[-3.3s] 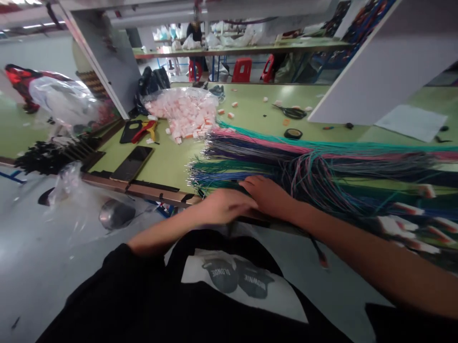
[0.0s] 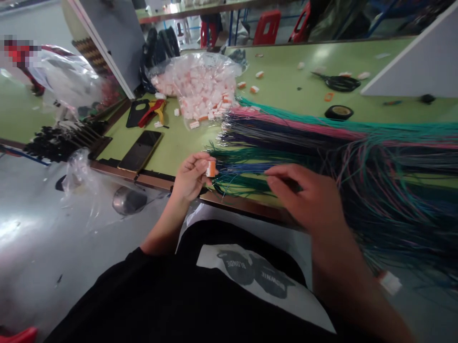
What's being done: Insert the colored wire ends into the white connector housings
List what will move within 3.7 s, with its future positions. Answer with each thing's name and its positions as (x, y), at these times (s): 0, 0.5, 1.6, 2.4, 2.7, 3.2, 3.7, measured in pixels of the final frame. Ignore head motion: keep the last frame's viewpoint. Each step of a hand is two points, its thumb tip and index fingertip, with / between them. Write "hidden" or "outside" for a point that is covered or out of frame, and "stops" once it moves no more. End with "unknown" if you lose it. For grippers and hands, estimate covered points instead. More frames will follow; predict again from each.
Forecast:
white and orange connector housing: (211, 169) (229, 179) (236, 186) (224, 193) (220, 181) stops
green wire: (265, 173) (247, 189) (246, 196) hidden hidden hidden hidden
blue wire: hidden hidden hidden (263, 168) (282, 158) (229, 183) (232, 184)
left hand: (214, 160)/(209, 158) (230, 179)/(227, 171) (240, 185)/(237, 179) (227, 194)/(225, 190) (223, 182)/(221, 176) stops
right hand: (269, 176)/(262, 175) (251, 188)/(244, 191) (251, 193)/(244, 202) (272, 167)/(266, 169) (286, 160)/(281, 160) (234, 181)/(223, 183) (239, 182)/(235, 190)

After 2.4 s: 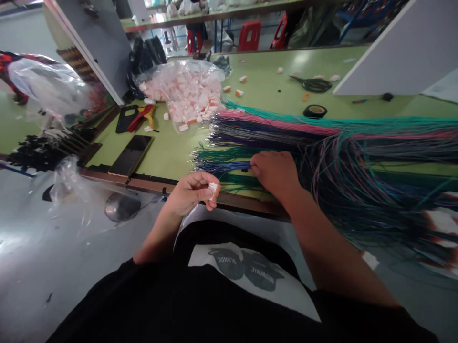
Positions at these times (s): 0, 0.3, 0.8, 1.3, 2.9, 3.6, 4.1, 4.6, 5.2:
white and orange connector housing: (213, 190) (209, 179) (210, 176) (210, 177) (216, 187) (212, 180) (211, 175) stops
blue wire: (250, 166) (266, 155) (218, 180) (221, 181) hidden hidden hidden hidden hidden
green wire: hidden hidden hidden hidden (247, 151) (275, 126) (217, 176) (232, 177) (223, 181)
left hand: (215, 190)/(214, 187) (211, 179)/(210, 174) (212, 178)/(210, 173) (212, 179)/(210, 172) (221, 190)/(217, 183) (217, 182)/(214, 176) (216, 181)/(214, 173) (213, 180)/(211, 172) (215, 181)/(210, 176)
right hand: (258, 164)/(253, 167) (270, 156)/(265, 157) (222, 178)/(212, 180) (227, 179)/(225, 187) (252, 153)/(246, 154) (259, 135)/(255, 142) (217, 176)/(211, 180) (239, 175)/(237, 184) (230, 179)/(231, 190)

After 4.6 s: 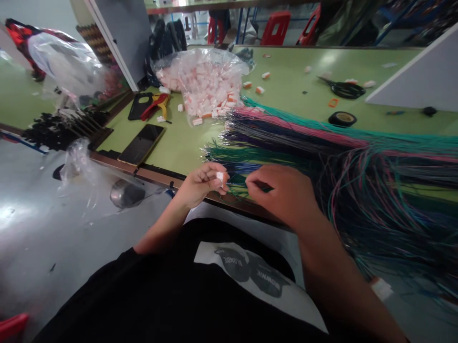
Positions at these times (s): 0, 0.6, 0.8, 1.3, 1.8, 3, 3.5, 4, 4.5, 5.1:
white and orange connector housing: (221, 177) (221, 178) (221, 180) (225, 182) (225, 181) (225, 180) (225, 180) (225, 181) (225, 173) (228, 167)
green wire: (245, 180) (233, 183) (231, 185) (233, 185) (234, 185) (233, 184) (234, 185) (231, 185) hidden hidden
left hand: (225, 181)/(223, 172) (227, 183)/(221, 176) (229, 184)/(222, 177) (228, 188)/(226, 178) (231, 186)/(226, 177) (231, 185)/(226, 176) (230, 183)/(226, 174) (234, 186)/(226, 178) (230, 178)/(227, 168) (236, 170)/(230, 161)
right hand: (252, 180)/(248, 188) (241, 182)/(241, 193) (238, 183)/(238, 195) (237, 187)/(235, 194) (237, 185)/(237, 195) (235, 183)/(237, 194) (237, 186)/(235, 192) (232, 185)/(233, 193) (271, 138)/(265, 143) (276, 138)/(270, 137)

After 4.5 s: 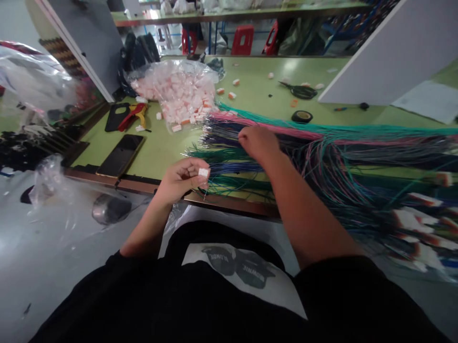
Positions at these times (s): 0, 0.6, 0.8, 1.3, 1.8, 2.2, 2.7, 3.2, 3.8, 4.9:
dark navy wire: (239, 138) (246, 135) (248, 134) (239, 139) (221, 151) (219, 158) (219, 169) (215, 170) (216, 170) hidden
left hand: (209, 178)/(206, 169) (214, 170)/(209, 162) (210, 166)/(206, 161) (210, 168)/(206, 161) (212, 169)/(209, 153) (214, 169)/(208, 161) (210, 169)/(208, 162) (210, 169)/(208, 163) (215, 173)/(209, 167) (212, 170)/(209, 164)
right hand: (244, 137)/(240, 143) (249, 137)/(244, 137) (254, 134)/(246, 131) (242, 141)/(238, 147) (226, 150)/(222, 157) (224, 157)/(220, 162) (224, 168)/(221, 173) (219, 171)/(218, 178) (217, 173)/(220, 181) (257, 151)/(252, 156)

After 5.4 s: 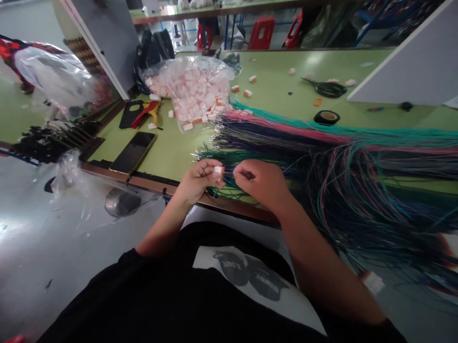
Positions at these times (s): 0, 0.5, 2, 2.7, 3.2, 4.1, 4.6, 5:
white and orange connector housing: (218, 171) (218, 171) (221, 175) (220, 172) (220, 172) (221, 173) (223, 178) (225, 179)
gray wire: hidden hidden hidden (241, 165) (233, 172) (229, 173) hidden hidden
left hand: (224, 173)/(219, 166) (224, 174)/(219, 166) (227, 177)/(223, 170) (224, 176)/(222, 167) (226, 177)/(222, 167) (228, 175)/(222, 170) (230, 180)/(226, 172) (233, 182)/(227, 174)

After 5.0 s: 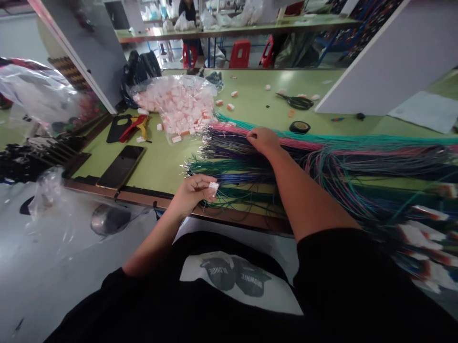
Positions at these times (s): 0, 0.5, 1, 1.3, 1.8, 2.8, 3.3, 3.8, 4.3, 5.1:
pink wire: (248, 136) (238, 147) (269, 174) (269, 173) (267, 175) (264, 175) (262, 173) (262, 173) (276, 169) (273, 169)
teal wire: hidden hidden hidden hidden hidden (280, 131) (297, 118) (267, 144) (225, 181) (225, 183)
right hand: (249, 139)/(244, 142) (239, 147)/(237, 150) (227, 180)/(225, 185) (228, 180)/(226, 186) (225, 185)/(222, 190) (278, 120)/(276, 127) (305, 111)/(308, 108) (349, 63)/(312, 99) (227, 180)/(223, 183) (229, 181)/(229, 189)

